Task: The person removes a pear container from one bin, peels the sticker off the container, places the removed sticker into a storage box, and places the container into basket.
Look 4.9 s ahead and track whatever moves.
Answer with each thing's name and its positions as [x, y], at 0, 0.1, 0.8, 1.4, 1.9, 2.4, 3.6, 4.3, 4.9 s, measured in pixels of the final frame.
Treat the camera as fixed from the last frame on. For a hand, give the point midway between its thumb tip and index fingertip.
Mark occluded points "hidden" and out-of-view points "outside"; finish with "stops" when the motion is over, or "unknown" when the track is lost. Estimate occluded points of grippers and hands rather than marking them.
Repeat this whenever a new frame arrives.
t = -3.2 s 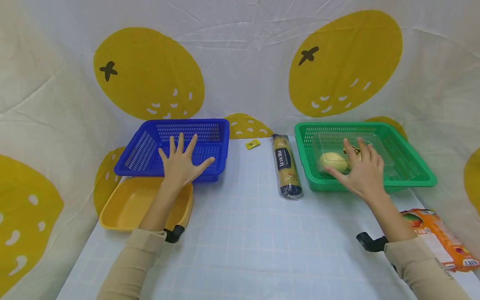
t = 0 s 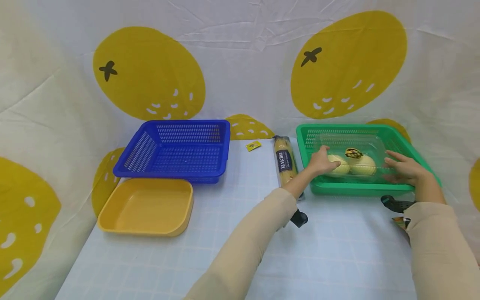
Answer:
clear plastic container of pears: [353, 157] [352, 157] [358, 150] [359, 149] [348, 159] [331, 165] [285, 183] [262, 200] [258, 209]
black and gold sticker: [353, 153] [353, 153] [360, 143] [360, 142] [349, 151] [330, 159] [283, 180] [261, 196] [256, 206]
left hand: [337, 155] [336, 155] [336, 148] [330, 146] [314, 154] [292, 164] [245, 191] [224, 210] [221, 220]
right hand: [389, 155] [389, 153] [402, 143] [409, 146] [399, 159] [383, 168] [329, 185] [303, 200] [297, 211]

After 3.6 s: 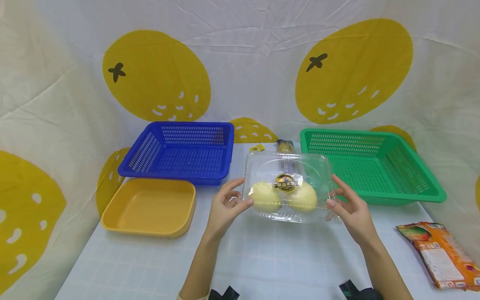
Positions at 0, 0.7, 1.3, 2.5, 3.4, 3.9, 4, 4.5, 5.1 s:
clear plastic container of pears: [288, 187] [265, 202] [260, 212] [258, 216] [254, 212] stops
black and gold sticker: [286, 183] [263, 199] [258, 208] [256, 212] [253, 208] stops
left hand: [248, 193] [226, 212] [223, 221] [222, 223] [217, 218] [218, 218] [218, 218] [223, 203] [246, 202]
right hand: [332, 190] [305, 205] [299, 215] [294, 219] [289, 213] stops

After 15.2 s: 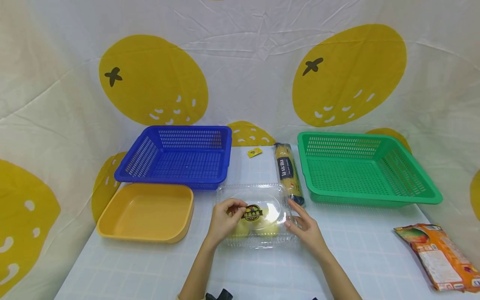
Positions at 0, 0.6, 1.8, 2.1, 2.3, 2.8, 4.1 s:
black and gold sticker: [252, 213] [235, 206] [161, 208] stops
left hand: [244, 211] [226, 205] [149, 208] [147, 209] [146, 209] [148, 209] [149, 200]

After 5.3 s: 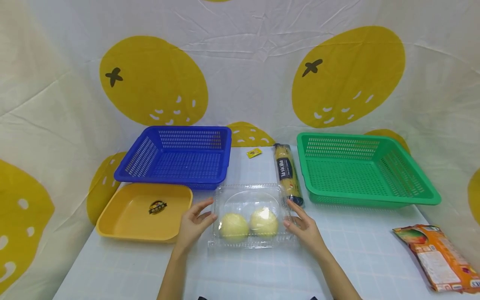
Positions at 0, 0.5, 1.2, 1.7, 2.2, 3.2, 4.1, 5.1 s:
clear plastic container of pears: [251, 216] [252, 216] [252, 216] [252, 216] [252, 217] [254, 213] [245, 180] [208, 151]
left hand: [212, 212] [217, 214] [217, 216] [216, 216] [214, 216] [214, 210] [204, 177] [173, 145]
right hand: [286, 213] [286, 213] [286, 214] [286, 213] [288, 214] [297, 210] [284, 178] [240, 145]

